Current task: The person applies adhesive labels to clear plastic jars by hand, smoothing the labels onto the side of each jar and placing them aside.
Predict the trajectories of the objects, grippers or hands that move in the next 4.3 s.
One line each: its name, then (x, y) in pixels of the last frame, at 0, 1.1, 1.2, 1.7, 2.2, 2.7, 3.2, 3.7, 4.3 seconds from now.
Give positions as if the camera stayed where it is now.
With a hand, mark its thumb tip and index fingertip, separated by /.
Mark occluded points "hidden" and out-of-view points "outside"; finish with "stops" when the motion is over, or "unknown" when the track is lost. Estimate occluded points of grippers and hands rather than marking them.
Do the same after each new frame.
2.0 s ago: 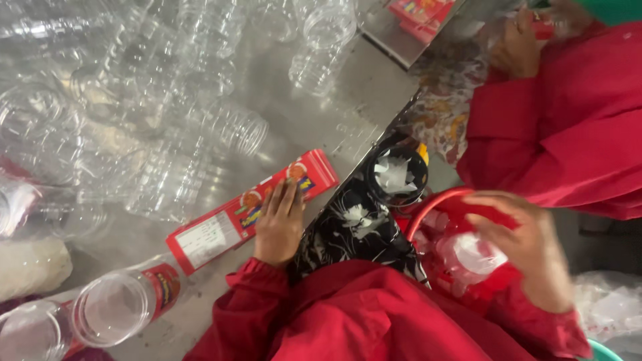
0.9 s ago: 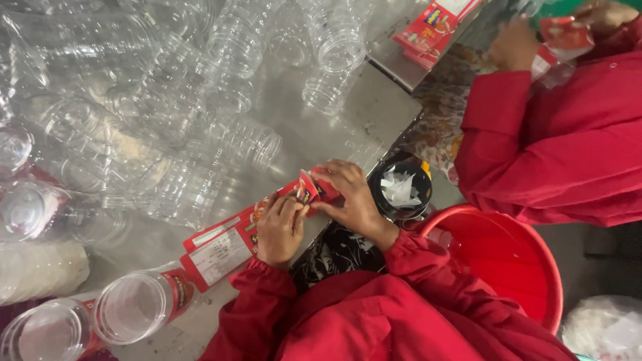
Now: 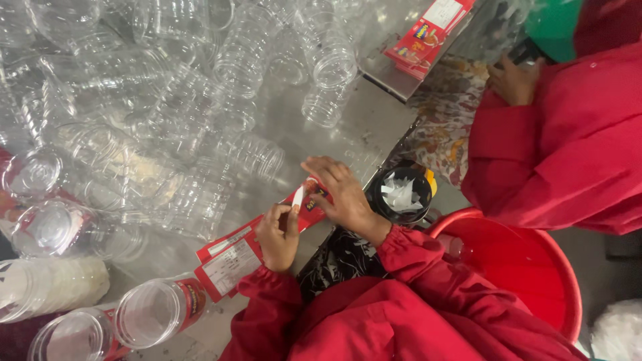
clear plastic jar: (246, 154) (246, 154) (246, 154) (246, 154) (246, 154) (246, 154) (246, 154) (246, 154) (365, 234)
red Nibbles label: (263, 241) (336, 227) (340, 244) (352, 227) (353, 252) (339, 252) (328, 235) (362, 221) (423, 225)
left hand: (296, 207)/(291, 211) (333, 243)/(336, 240) (335, 239)/(341, 231) (338, 230)/(333, 227) (338, 243)/(333, 242) (339, 237)/(340, 228) (318, 220)/(316, 218) (334, 202)/(329, 183) (335, 237)/(325, 206)
right hand: (312, 194)/(308, 161) (344, 243)/(343, 232) (347, 241)/(343, 232) (367, 236)/(363, 208) (356, 242)/(366, 239) (350, 241)/(352, 226) (407, 181)/(402, 196) (381, 211)/(376, 214) (444, 191)/(434, 191)

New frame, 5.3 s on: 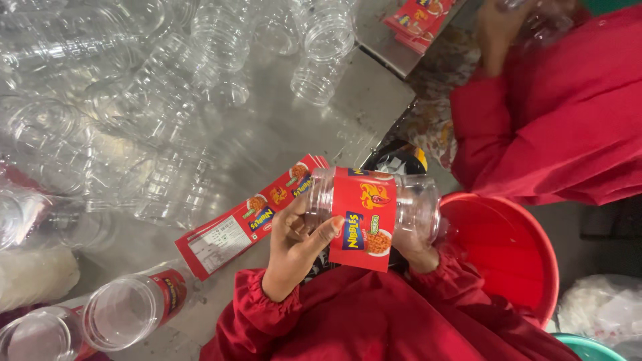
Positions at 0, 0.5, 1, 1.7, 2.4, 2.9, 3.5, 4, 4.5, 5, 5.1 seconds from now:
clear plastic jar: (373, 204) (360, 197) (356, 263) hidden hidden hidden hidden hidden hidden hidden hidden
red Nibbles label: (363, 218) (355, 201) (380, 245) hidden hidden hidden hidden hidden hidden hidden hidden
red Nibbles label: (251, 217) (251, 217) (251, 217) (251, 217) (251, 217) (248, 217) (337, 229) (316, 232) (318, 222) (319, 231) (317, 229)
clear jar with red label: (135, 308) (135, 308) (135, 308) (193, 329) hidden hidden hidden hidden hidden hidden hidden
clear jar with red label: (45, 338) (45, 338) (45, 338) (86, 341) hidden hidden hidden hidden hidden hidden hidden
left hand: (337, 224)/(335, 194) (336, 228)/(328, 196) (366, 293)/(358, 275) (218, 312)/(182, 295) (325, 205)/(314, 182) (302, 208)/(291, 207) (334, 243)/(333, 221) (319, 238)/(321, 229) (322, 240)/(325, 233) (307, 230)/(305, 228) (301, 234)/(299, 232)
right hand: (380, 215)/(383, 204) (364, 246)/(369, 246) (400, 233)/(382, 200) (337, 299)/(327, 248) (503, 277)/(504, 260) (330, 210)/(322, 185) (356, 241)/(355, 234) (368, 192)/(356, 200) (330, 236)/(333, 224) (369, 205)/(365, 201) (372, 205)/(363, 203)

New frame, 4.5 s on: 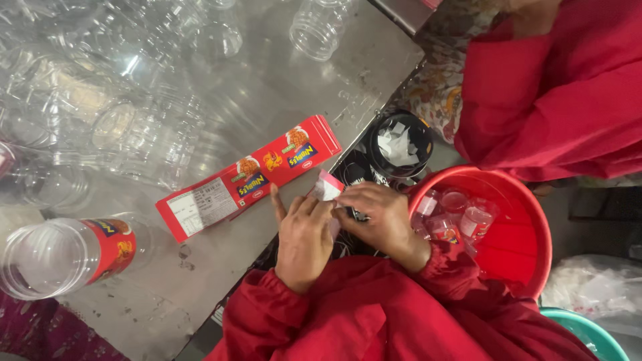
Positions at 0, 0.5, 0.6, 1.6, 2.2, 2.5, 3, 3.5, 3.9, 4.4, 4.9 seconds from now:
red Nibbles label: (328, 196) (329, 205) (330, 203) (335, 214) (335, 219) (318, 206) (331, 209) (363, 246) (340, 247) (333, 214) (293, 204)
left hand: (330, 215)/(334, 207) (317, 204)/(315, 202) (312, 208)/(310, 206) (317, 210)/(314, 206) (317, 210)/(315, 205) (299, 208)/(296, 197) (311, 214)/(303, 212) (339, 233)/(344, 219) (334, 237)/(331, 224) (315, 218)/(315, 212) (271, 197)/(269, 189)
right hand: (339, 210)/(342, 198) (378, 179)/(374, 175) (384, 179)/(375, 177) (378, 194)/(368, 196) (362, 215)/(338, 204) (394, 162)/(393, 151) (371, 235)/(362, 198) (350, 244)/(360, 232) (347, 226)/(348, 224) (364, 180)/(357, 186) (346, 210)/(357, 185)

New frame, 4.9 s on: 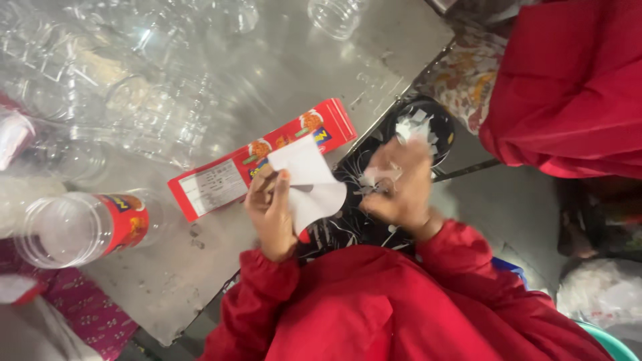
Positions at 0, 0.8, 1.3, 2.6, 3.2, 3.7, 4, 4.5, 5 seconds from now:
clear plastic jar: (160, 122) (288, 186) (352, 218) (364, 165) (396, 119) (406, 45) stops
red Nibbles label: (306, 186) (389, 170) (402, 208) (361, 166) (395, 135) (395, 67) stops
red Nibbles label: (259, 160) (259, 160) (259, 160) (259, 160) (259, 160) (267, 174) (299, 160) (359, 186) (350, 193)
left hand: (284, 178)/(283, 170) (230, 137)/(181, 76) (330, 205)/(332, 196) (349, 204)/(342, 169) (354, 179)/(330, 140) (309, 174)/(301, 173) (293, 170)/(284, 147) (341, 196)/(345, 194) (340, 192)/(344, 183)
right hand: (359, 195)/(372, 170) (417, 166)/(414, 157) (418, 173)/(416, 167) (378, 213)/(381, 210) (388, 167)/(408, 94) (363, 156)/(390, 111) (466, 120)/(455, 119) (354, 198)/(356, 182) (379, 179)/(373, 174)

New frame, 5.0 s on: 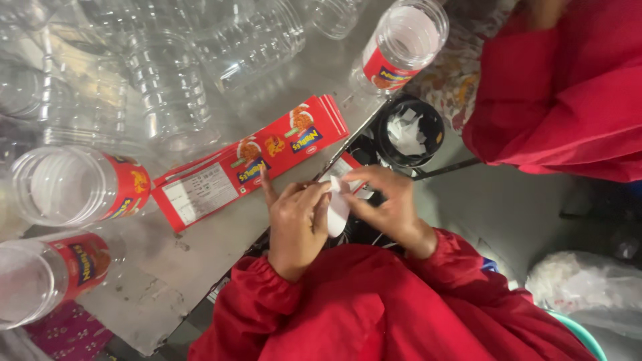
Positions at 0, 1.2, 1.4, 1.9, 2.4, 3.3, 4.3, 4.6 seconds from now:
red Nibbles label: (339, 201) (340, 198) (330, 190) (344, 214) (334, 227) (312, 210) (273, 195) (272, 200)
left hand: (325, 197)/(330, 187) (320, 196)/(317, 190) (312, 186)/(310, 183) (347, 237)/(345, 219) (331, 222)/(326, 209) (304, 200)/(302, 195) (252, 180)/(253, 184) (244, 186)/(247, 191)
right hand: (365, 184)/(358, 178) (416, 146)/(399, 184) (378, 177)/(340, 192) (345, 246)/(347, 231) (338, 221)/(343, 213) (406, 109)/(419, 124) (359, 190)/(357, 185) (412, 141)/(413, 135)

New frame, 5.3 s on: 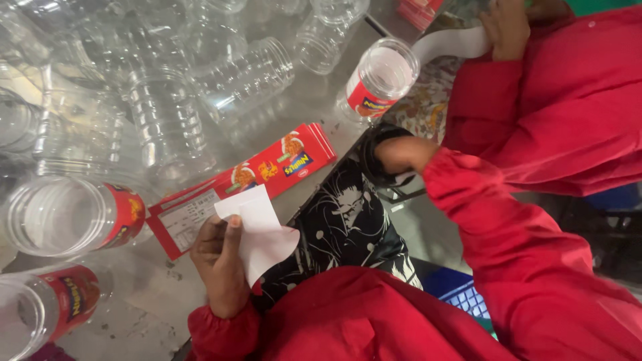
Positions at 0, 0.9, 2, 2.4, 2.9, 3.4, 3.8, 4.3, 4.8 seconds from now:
clear plastic jar: (247, 80) (247, 80) (312, 198) (340, 254) (362, 213) (354, 196) (357, 210) (329, 195) (478, 124)
red Nibbles label: (257, 229) (293, 211) (392, 208) (339, 257) (352, 219) (350, 200) (364, 207) (305, 197) (480, 119)
left hand: (235, 223)/(239, 218) (274, 208)/(272, 203) (294, 191)/(282, 188) (325, 255)/(329, 232) (326, 223)/(321, 207) (331, 227)/(312, 176) (347, 227)/(338, 199) (345, 241)/(350, 221) (102, 293)/(62, 267)
right hand: (394, 166)/(392, 165) (352, 240)/(361, 200) (415, 192)/(410, 185) (343, 234)/(346, 222) (379, 225)/(378, 198) (357, 248)/(367, 247) (372, 217)/(378, 200) (360, 231)/(373, 196) (495, 80)/(495, 79)

